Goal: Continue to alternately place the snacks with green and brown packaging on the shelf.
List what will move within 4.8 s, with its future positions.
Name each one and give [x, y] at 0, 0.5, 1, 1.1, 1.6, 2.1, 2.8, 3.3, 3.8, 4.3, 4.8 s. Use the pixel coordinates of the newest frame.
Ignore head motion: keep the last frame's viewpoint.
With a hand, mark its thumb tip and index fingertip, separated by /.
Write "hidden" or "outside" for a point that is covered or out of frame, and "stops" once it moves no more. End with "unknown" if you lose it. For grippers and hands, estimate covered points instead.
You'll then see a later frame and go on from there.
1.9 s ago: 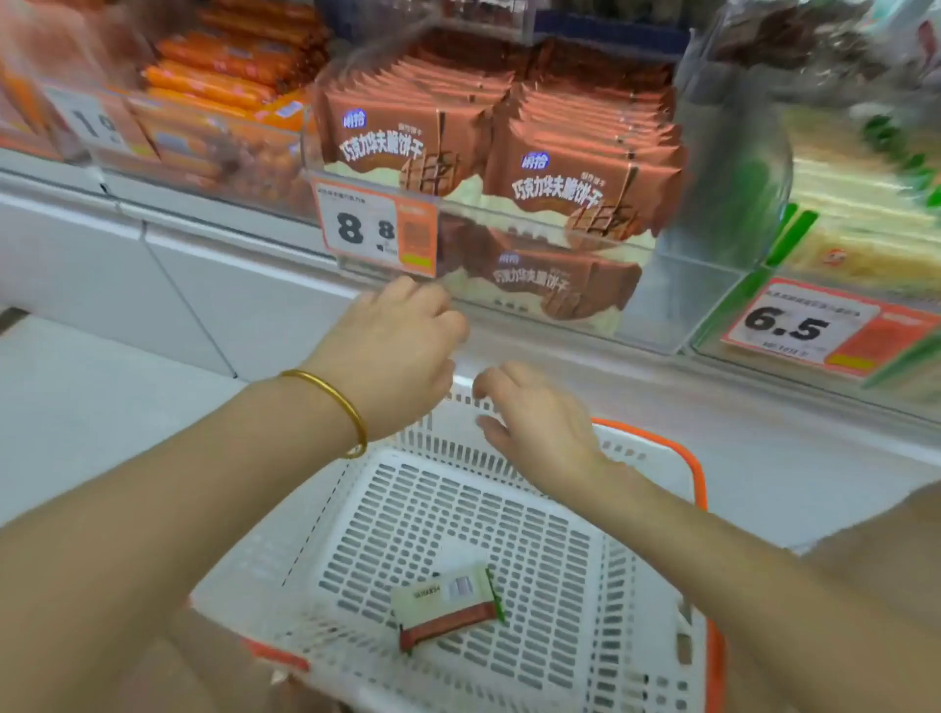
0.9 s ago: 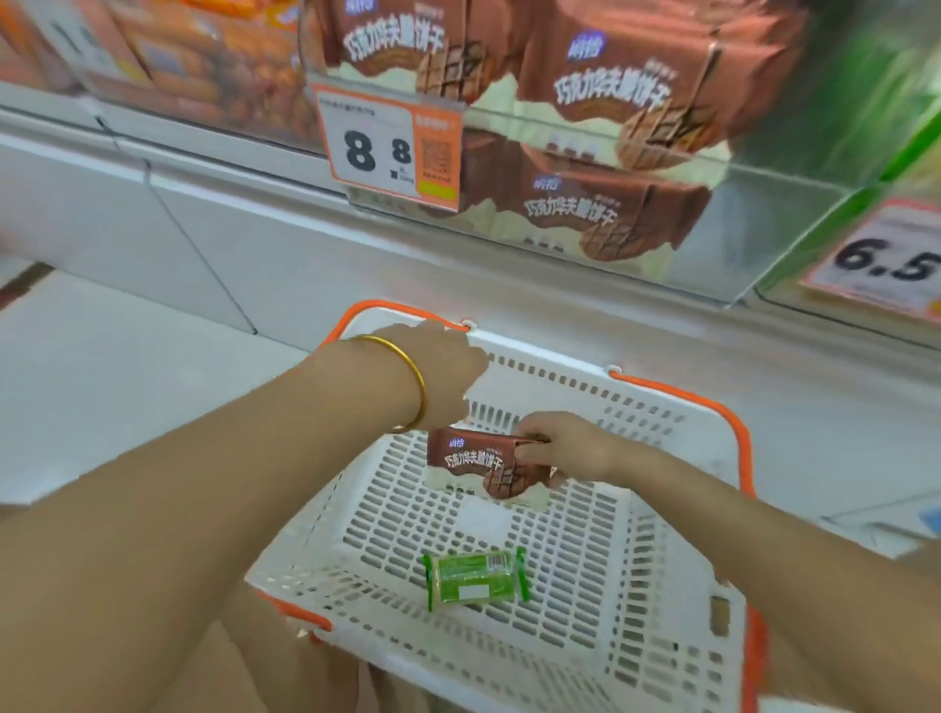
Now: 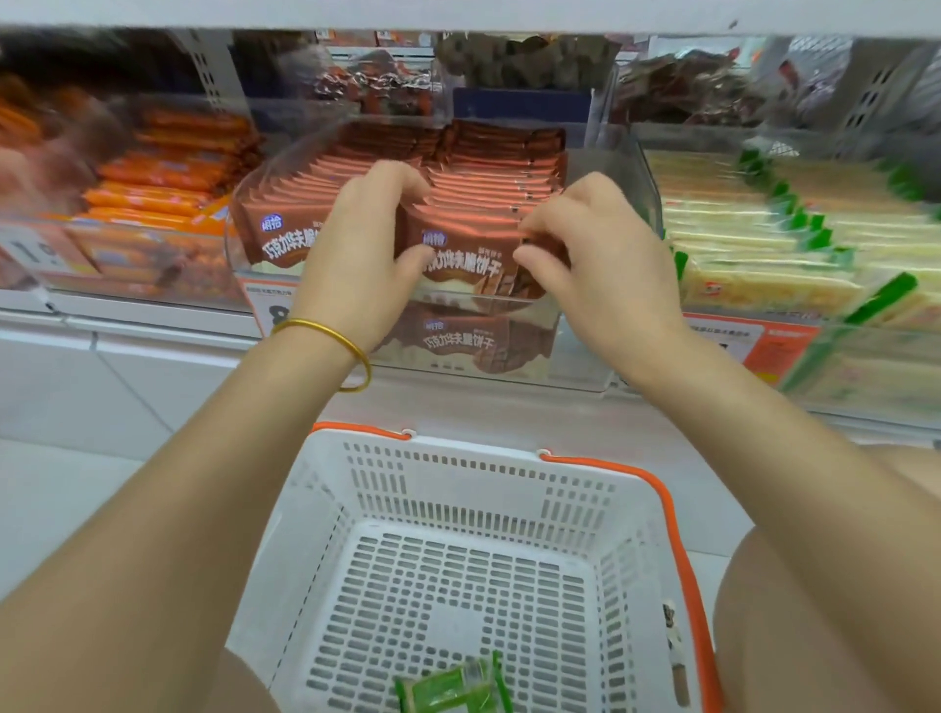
green-edged cracker packet: [454, 691] [454, 691] [454, 691] [454, 691] [435, 710] [467, 580] outside outside outside outside outside
left hand: [426, 237]/[430, 185] [404, 270]/[406, 221] [397, 519]/[422, 489] [390, 552]/[417, 514] [400, 602]/[415, 571] [428, 556]/[441, 518] [824, 332]/[818, 278] outside outside outside/[918, 276] [888, 320]/[880, 300]
right hand: [524, 233]/[526, 211] [560, 251]/[558, 218] [479, 584]/[462, 568] [486, 647]/[468, 613] outside/[449, 673] [489, 556]/[468, 566] [940, 334]/outside outside outside outside outside

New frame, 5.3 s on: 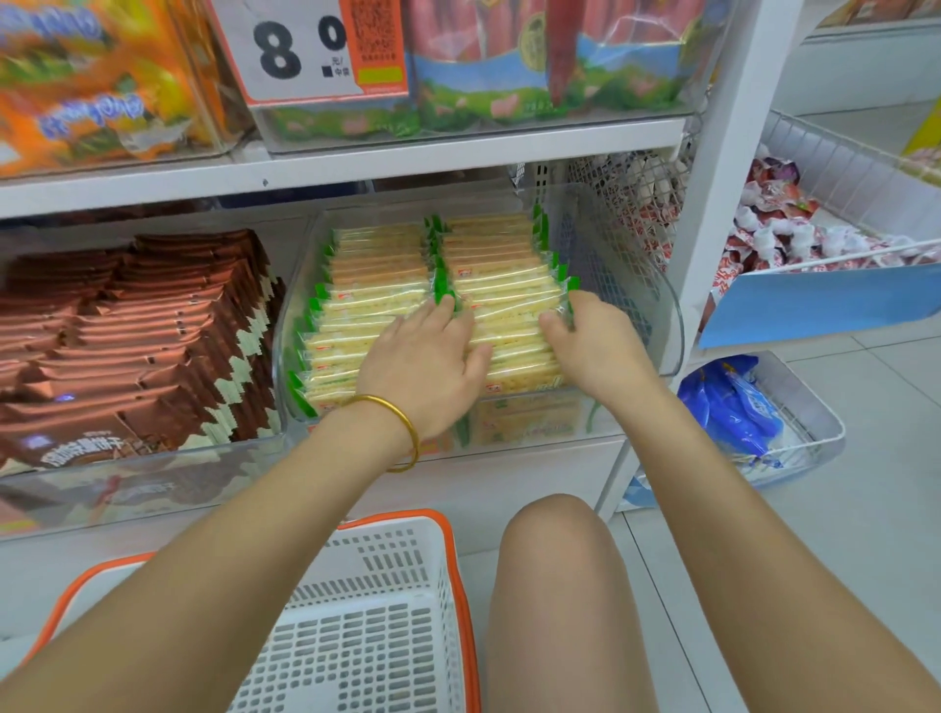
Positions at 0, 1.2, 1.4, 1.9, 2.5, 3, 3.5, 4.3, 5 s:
left hand: [488, 340]/[475, 303] [462, 269]/[448, 241] [464, 284]/[458, 262] [437, 261]/[415, 237] [413, 255]/[398, 234] [427, 274]/[417, 249] [441, 332]/[433, 290] [426, 326]/[417, 290] [407, 347]/[408, 322]
right hand: [547, 305]/[565, 306] [532, 242]/[568, 245] [523, 271]/[553, 270] [516, 235]/[542, 241] [520, 230]/[536, 239] [528, 252]/[564, 252] [552, 297]/[576, 325] [471, 313]/[487, 286] [460, 345]/[464, 340]

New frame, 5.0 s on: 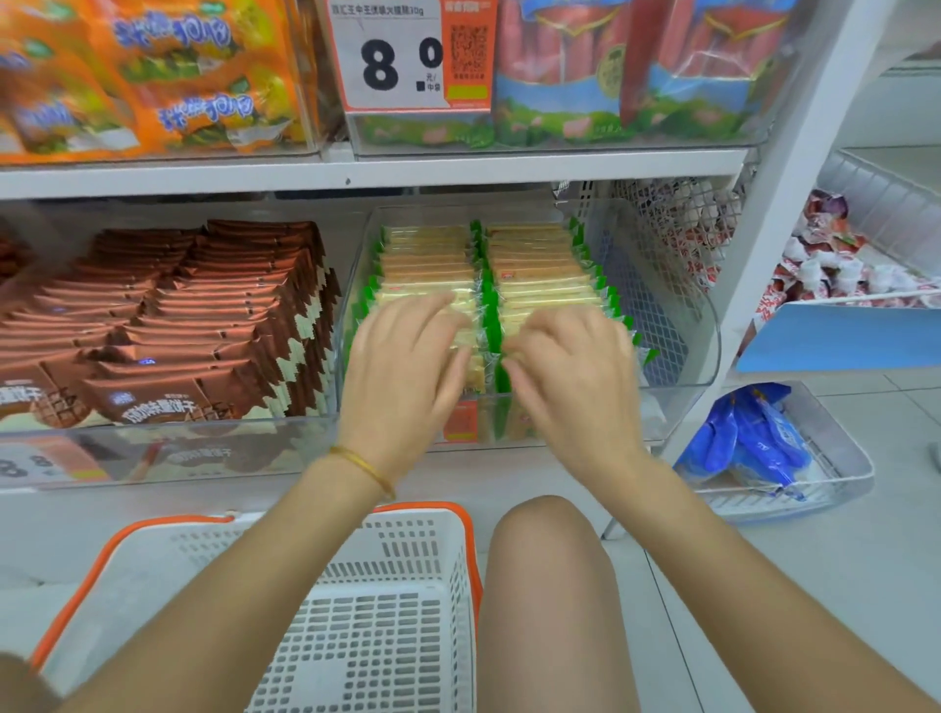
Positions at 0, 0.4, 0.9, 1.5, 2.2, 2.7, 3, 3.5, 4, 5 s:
clear bin of green-edged crackers: [518, 331] [519, 332] [519, 314] [522, 311] [510, 320] stops
left hand: [463, 344]/[463, 321] [431, 406]/[460, 353] [437, 376]/[464, 322] [432, 376]/[471, 330] [133, 359]/[168, 304] [166, 323]/[173, 286] [211, 303]/[209, 268] [100, 305]/[110, 277] [79, 316]/[95, 283] [94, 429]/[104, 424]
right hand: [512, 347]/[515, 342] [517, 417]/[520, 413] [495, 368]/[509, 375] [498, 369]/[510, 379] [220, 333]/[257, 313] [239, 317]/[259, 296] [231, 281]/[266, 284] [182, 287]/[233, 273] [116, 329]/[187, 284] [207, 429]/[221, 420]

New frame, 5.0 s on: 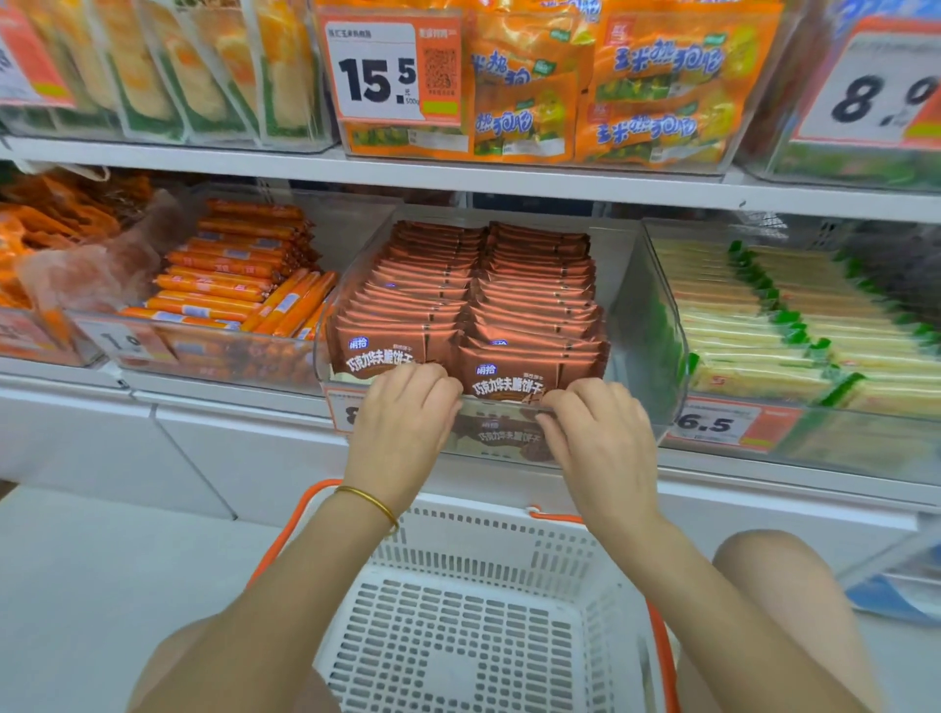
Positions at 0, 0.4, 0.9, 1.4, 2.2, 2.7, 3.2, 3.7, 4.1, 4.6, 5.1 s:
clear bin of brown wafer packets: [497, 345] [497, 344] [501, 314] stops
left hand: [453, 395]/[449, 392] [435, 407]/[452, 393] [441, 367]/[461, 354] [441, 366]/[461, 355] [464, 299]/[463, 271] [460, 272]/[453, 259] [494, 269]/[491, 252] [528, 266]/[522, 241] [526, 269]/[521, 245] [531, 290]/[528, 256] [550, 306]/[549, 262]
right hand: [548, 413]/[553, 407] [558, 411]/[555, 406] [561, 365]/[555, 361] [560, 366]/[554, 363] [541, 318]/[547, 298] [549, 275]/[579, 281] [560, 260]/[568, 266] [576, 248]/[567, 256] [570, 254]/[562, 247] [578, 282]/[572, 278] [658, 285]/[659, 271]

